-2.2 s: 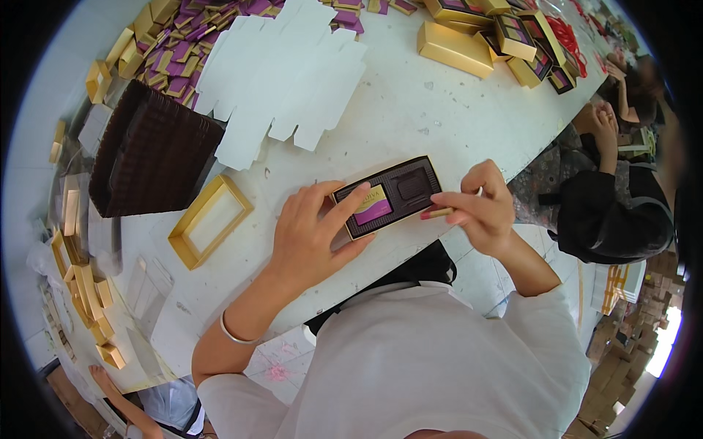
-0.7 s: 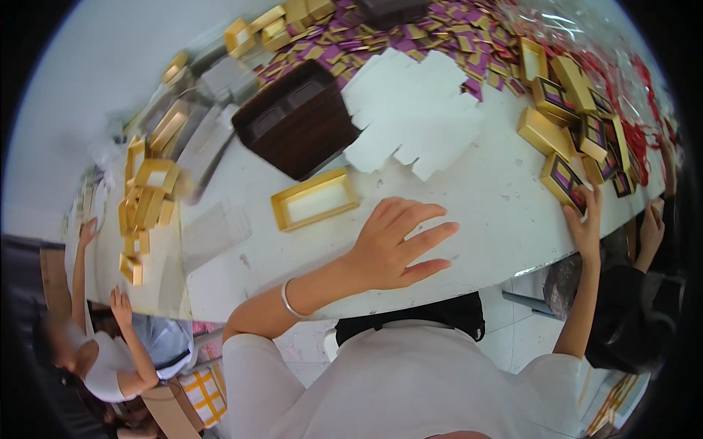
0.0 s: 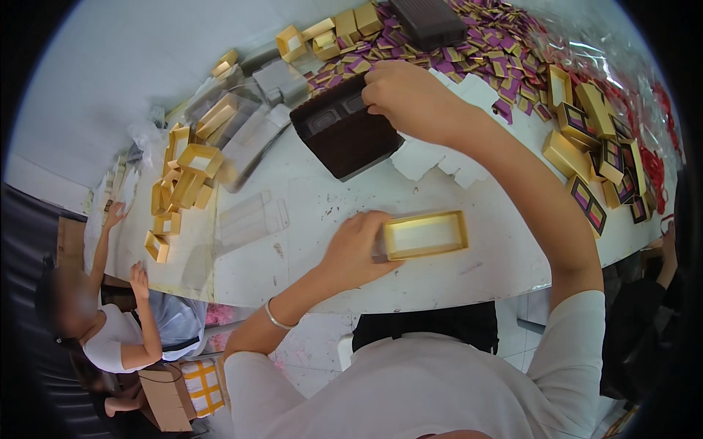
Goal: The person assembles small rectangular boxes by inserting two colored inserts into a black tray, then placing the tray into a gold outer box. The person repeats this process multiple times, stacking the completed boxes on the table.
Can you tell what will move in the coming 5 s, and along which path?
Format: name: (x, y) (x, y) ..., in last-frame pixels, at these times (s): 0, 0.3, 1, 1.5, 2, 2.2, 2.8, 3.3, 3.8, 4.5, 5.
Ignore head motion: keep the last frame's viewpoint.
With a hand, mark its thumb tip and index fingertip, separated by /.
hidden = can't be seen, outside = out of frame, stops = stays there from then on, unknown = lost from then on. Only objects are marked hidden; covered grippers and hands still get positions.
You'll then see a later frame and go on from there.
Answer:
gold box: (424, 235) (456, 225) (455, 229) (452, 238) (463, 246) (463, 243) (452, 237) (476, 227) (483, 225) (483, 220) (467, 228)
dark plastic tray: (333, 108) (322, 90) (450, 236) (450, 240) (453, 238) (455, 234) (459, 231) (484, 219) (488, 216) (486, 214) (470, 226)
purple and gold square: hidden hidden hidden hidden hidden hidden hidden hidden (513, 139) (476, 219) (467, 224)
left hand: (396, 262)/(392, 221) (424, 251)/(427, 205) (422, 249)/(433, 204) (415, 249)/(433, 204) (427, 258)/(444, 211) (425, 258)/(441, 213) (419, 262)/(434, 213) (441, 256)/(452, 210) (449, 250)/(461, 208) stops
right hand: (378, 109)/(380, 104) (369, 89)/(372, 80) (470, 196)/(476, 168) (496, 249)/(479, 234) (506, 255)/(489, 238) (500, 257)/(486, 235) (481, 260)/(478, 239) (512, 133)/(512, 113) (517, 138)/(507, 136) (479, 251)/(475, 233) (464, 236)/(465, 234)

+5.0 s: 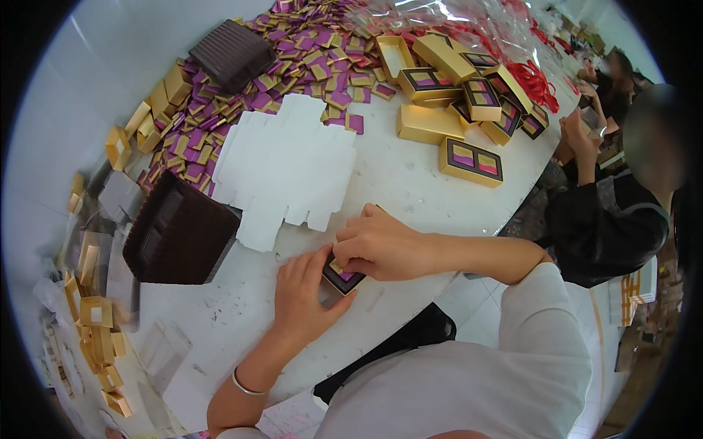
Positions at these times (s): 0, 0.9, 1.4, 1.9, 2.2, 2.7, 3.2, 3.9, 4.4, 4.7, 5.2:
gold box: (348, 267) (368, 251) (360, 250) (359, 249) (373, 253) (464, 158) stops
dark plastic tray: (346, 271) (367, 250) (362, 249) (359, 249) (373, 254) (466, 153) (467, 160) stops
purple and gold square: (343, 269) (354, 262) (350, 261) (346, 260) (355, 264) (454, 153) (457, 160) stops
pink and gold square: hidden (362, 69) (383, 242) (372, 235) (390, 244) (480, 155) stops
gold box: (96, 312) (96, 312) (96, 312) (96, 312) (96, 312) (96, 312) (96, 312) (91, 324) (211, 348) (418, 325) (331, 343)
left hand: (351, 290)/(330, 246) (352, 291)/(333, 245) (348, 288)/(332, 242) (346, 288)/(329, 242) (350, 294)/(335, 244) outside/(484, 429) outside (114, 326)/(105, 324) (346, 315)/(332, 301) (396, 351)/(393, 333) (317, 366)/(276, 340)
right hand: (353, 269)/(352, 269) (370, 61)/(360, 58) (389, 232)/(383, 225) (375, 236)/(381, 223) (402, 268)/(398, 241) (482, 172)/(489, 154) (345, 210)/(331, 194) (322, 223)/(303, 218) (364, 330)/(354, 318) (298, 338)/(290, 350) (375, 312)/(365, 305)

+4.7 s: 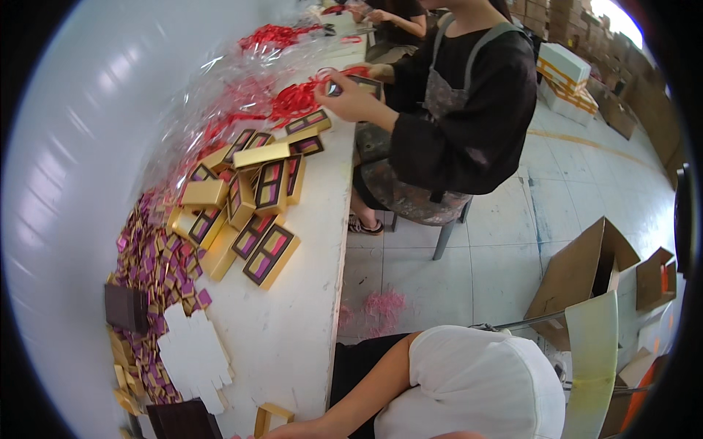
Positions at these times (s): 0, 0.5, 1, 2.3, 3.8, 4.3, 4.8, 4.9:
gold box: (272, 420) outside (265, 423) (257, 418) hidden (274, 430) (276, 413) (276, 413)
dark plastic tray: hidden hidden hidden (256, 413) hidden (272, 429) (278, 413) (278, 412)
left hand: outside/(243, 435) outside outside/(244, 432) (268, 425)/(236, 414) outside/(248, 424) outside/(254, 423) (296, 430)/(256, 411) (294, 428)/(254, 409)
right hand: outside (246, 425)/(231, 426) (168, 431)/(168, 424) (254, 421)/(227, 410) (271, 438)/(262, 429) (285, 410)/(271, 410) (331, 418)/(279, 407) (331, 416)/(282, 404)

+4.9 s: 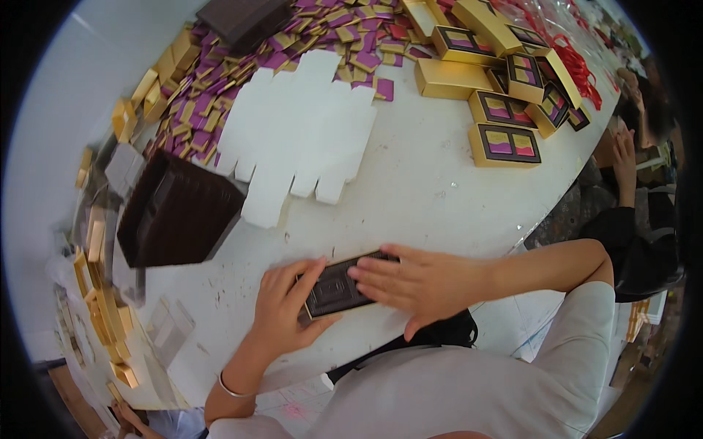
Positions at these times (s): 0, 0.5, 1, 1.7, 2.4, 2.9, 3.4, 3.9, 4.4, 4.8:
gold box: (346, 286) (355, 255) (361, 251) (358, 257) (344, 267) (340, 251) (328, 251) (327, 252) (358, 256) (366, 258)
dark plastic tray: (346, 285) (355, 254) (361, 249) (355, 258) (342, 269) (340, 249) (326, 249) (325, 249) (360, 256) (366, 258)
purple and gold square: (383, 89) (383, 89) (382, 86) (352, 255) (334, 270) (318, 262) (305, 259) (304, 260) (338, 269) (345, 267)
pink and gold square: hidden hidden hidden hidden hidden hidden (323, 230) (321, 224) (367, 195) (393, 234)
left hand: (337, 313)/(323, 259) (348, 288)/(343, 240) (343, 289)/(322, 236) (349, 288)/(325, 236) (347, 289)/(321, 237) (325, 291)/(300, 240) (316, 284)/(298, 239) (317, 291)/(298, 243) (340, 298)/(332, 248) (344, 294)/(338, 248)
right hand: (403, 339)/(365, 283) (396, 303)/(374, 248) (385, 92)/(383, 76) (364, 245)/(351, 224) (341, 261)/(343, 258) (367, 43)/(367, 40) (329, 223)/(314, 228) (324, 229)/(312, 229) (363, 202)/(350, 196) (398, 238)/(382, 221)

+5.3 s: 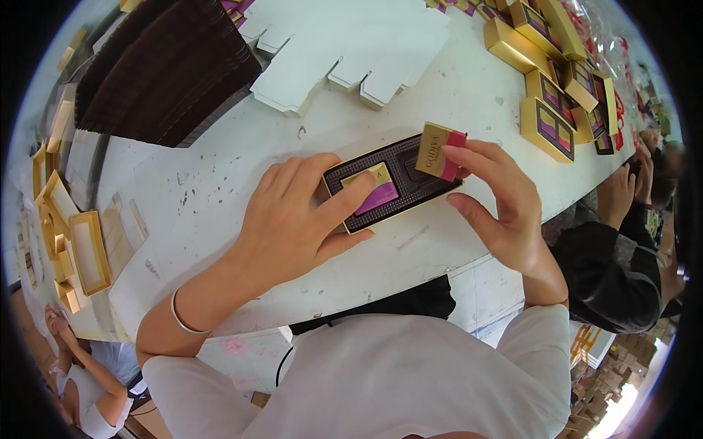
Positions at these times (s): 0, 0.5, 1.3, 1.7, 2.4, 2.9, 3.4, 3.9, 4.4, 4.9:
gold box: (393, 182) (392, 179) (551, 126) (571, 114) (554, 115) (555, 116) (569, 122) stops
dark plastic tray: (393, 182) (393, 180) (559, 124) (578, 113) (560, 115) (560, 115) (574, 124) stops
purple and gold square: (371, 189) (372, 188) (542, 109) (567, 99) (550, 98) (546, 99) (560, 101) hidden hidden hidden
pink and gold square: (440, 151) (421, 172) (576, 146) (587, 127) (570, 128) (570, 129) (581, 134) hidden hidden hidden
left hand: (361, 231)/(373, 181) (356, 226)/(370, 178) (336, 231)/(337, 169) (337, 231)/(345, 184) (335, 228)/(351, 205) (533, 141)/(559, 106) (490, 94)/(563, 18) (134, 83)/(133, 68) (107, 105)/(65, 83) (78, 285)/(71, 265)
right hand: (453, 195)/(449, 156) (428, 201)/(421, 182) (552, 164)/(573, 132) (585, 148)/(609, 115) (566, 154)/(583, 141) (563, 157)/(577, 149) (571, 166)/(600, 154) (520, 158)/(549, 130) (188, 41)/(117, 29) unknown

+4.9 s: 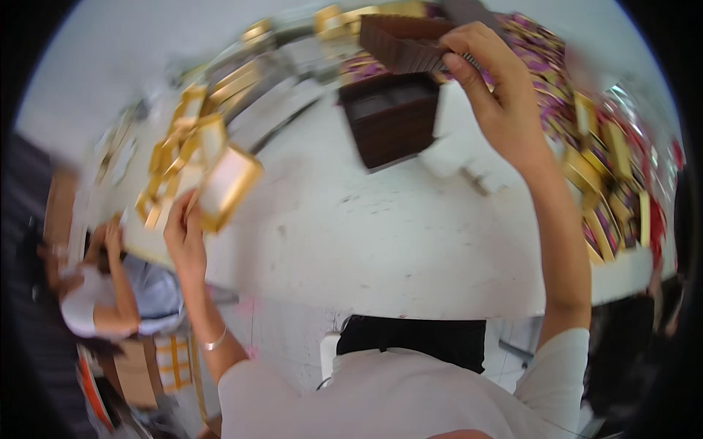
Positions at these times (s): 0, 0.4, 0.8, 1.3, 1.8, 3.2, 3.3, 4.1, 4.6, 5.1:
gold box: (225, 189) (448, 232) (454, 227) (487, 232) (499, 241) (494, 250) (490, 250) (487, 246) (483, 252) (492, 259)
dark plastic tray: (409, 44) (555, 202) (484, 239) (513, 244) (503, 235) (499, 245) (495, 245) (490, 242) (488, 248) (496, 250)
purple and gold square: hidden hidden hidden hidden hidden hidden (532, 117) (485, 242) (477, 245) (481, 251)
left hand: (192, 208)/(194, 191) (429, 226)/(434, 205) (461, 254)/(482, 190) (467, 251)/(494, 199) (465, 253)/(493, 213) (472, 265)/(492, 208) (467, 263)/(485, 211) (472, 265)/(486, 219) (468, 267)/(480, 222) (471, 275)/(484, 226)
right hand: (445, 55)/(449, 51) (563, 184)/(542, 180) (490, 241)/(491, 219) (515, 254)/(524, 223) (508, 247)/(512, 214) (550, 137)/(554, 125) (526, 126)/(530, 115) (494, 241)/(489, 227) (497, 217)/(496, 211) (538, 108)/(544, 108)

